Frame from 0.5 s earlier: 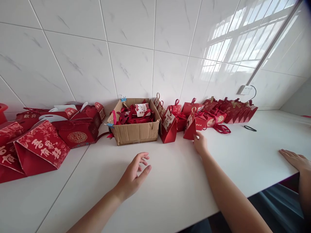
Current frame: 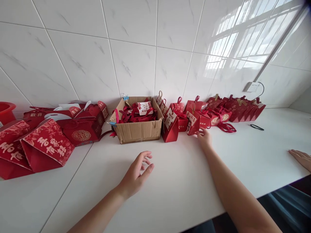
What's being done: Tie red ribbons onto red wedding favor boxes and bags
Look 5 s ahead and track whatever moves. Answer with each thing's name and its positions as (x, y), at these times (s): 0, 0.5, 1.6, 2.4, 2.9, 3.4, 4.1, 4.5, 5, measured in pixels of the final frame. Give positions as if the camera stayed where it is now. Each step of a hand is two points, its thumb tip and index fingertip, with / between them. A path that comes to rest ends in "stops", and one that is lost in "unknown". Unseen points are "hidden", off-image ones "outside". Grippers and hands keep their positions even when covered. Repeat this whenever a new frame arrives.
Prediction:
red floral favor box with gold characters: (47, 146) (47, 146) (98, 175) (126, 161) (128, 160) (130, 159) (125, 161) (138, 151) (119, 149)
red ribbon strap: hidden hidden hidden hidden hidden hidden (131, 105) (140, 103) (131, 143)
left hand: (152, 164)/(151, 156) (135, 158)/(130, 145) (70, 165)/(56, 153) (115, 153)/(118, 145) (115, 164)/(122, 160) (115, 169)/(122, 164) (114, 155)/(121, 154) (131, 138)/(135, 139) (107, 120)/(116, 110)
right hand: (195, 131)/(196, 129) (191, 141)/(187, 137) (178, 127)/(176, 120) (129, 152)/(134, 150) (137, 120)/(139, 125) (118, 125)/(118, 122) (128, 99)/(127, 100) (145, 98)/(144, 97) (139, 124)/(132, 135)

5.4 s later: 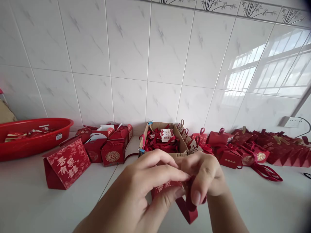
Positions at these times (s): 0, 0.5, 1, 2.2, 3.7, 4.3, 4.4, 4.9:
red floral favor box with gold characters: (165, 190) (165, 190) (165, 190) (169, 173) (181, 169) (176, 189) (168, 197) (179, 177)
red ribbon strap: (188, 205) (178, 192) (178, 177) (176, 167) (176, 148) (152, 141) (149, 144) (166, 183)
left hand: (180, 191)/(194, 185) (169, 171)/(174, 178) (172, 164)/(174, 171) (167, 153)/(170, 154) (177, 156)/(171, 158) (147, 137)/(147, 137) (146, 137)/(140, 128) (161, 179)/(174, 173)
right hand: (198, 190)/(200, 213) (185, 180)/(174, 189) (181, 177)/(173, 174) (177, 160)/(174, 160) (183, 140)/(187, 146) (174, 161)/(183, 164) (169, 173)/(178, 175) (182, 190)/(178, 193)

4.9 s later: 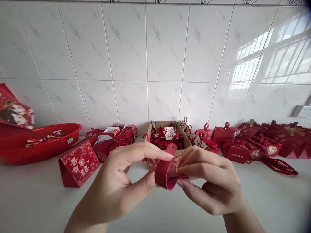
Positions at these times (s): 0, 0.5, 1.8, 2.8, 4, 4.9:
red floral favor box with gold characters: (179, 168) (181, 164) (191, 162) (189, 167) (177, 157) (171, 173)
red ribbon strap: (165, 173) (168, 164) (168, 186) (168, 187) (161, 160) (163, 143)
left hand: (161, 171)/(172, 164) (172, 159)/(177, 157) (159, 165)/(150, 178) (164, 167)/(146, 176) (169, 163)/(172, 146) (162, 146)/(160, 132)
right hand: (182, 180)/(177, 183) (186, 175)/(182, 179) (187, 171)/(199, 146) (186, 175)/(176, 171) (176, 166)/(171, 164) (169, 154)/(168, 148)

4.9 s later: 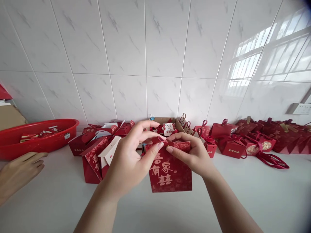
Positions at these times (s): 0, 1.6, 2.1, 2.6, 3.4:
red floral favor box with gold characters: (170, 168) hidden (218, 151) (212, 147) (212, 147)
red and cream favor box with cartoon couple: (109, 157) (109, 157) (109, 157) (123, 158) (164, 159)

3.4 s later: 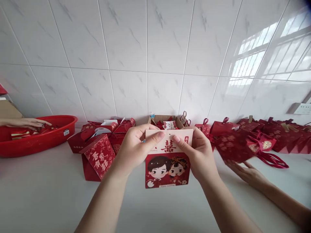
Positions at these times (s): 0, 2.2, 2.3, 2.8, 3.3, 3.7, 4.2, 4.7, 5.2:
red and cream favor box with cartoon couple: (168, 159) hidden hidden hidden hidden (176, 169) (180, 171) stops
red ribbon strap: hidden hidden hidden hidden (196, 147) (214, 169) (197, 194) (191, 185) (191, 171)
right hand: (175, 138)/(181, 136) (160, 152)/(166, 152) (160, 151)/(165, 150) (160, 146)/(162, 145) (201, 122)/(200, 123) (233, 136)/(234, 137) (209, 169)/(210, 167) (203, 167)/(202, 167) (196, 167)/(199, 164)

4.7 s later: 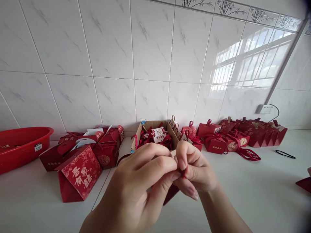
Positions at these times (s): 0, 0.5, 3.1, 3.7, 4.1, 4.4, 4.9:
red ribbon strap: (175, 188) (175, 174) (199, 139) (197, 139) (190, 138) (186, 137) (188, 159)
left hand: (168, 168)/(180, 173) (163, 161)/(175, 169) unknown
right hand: (185, 169)/(184, 169) (180, 169)/(180, 167) (201, 143)/(202, 143) (197, 141)/(197, 140) (189, 139)/(189, 139) (189, 141)/(186, 141) (185, 172)/(180, 171)

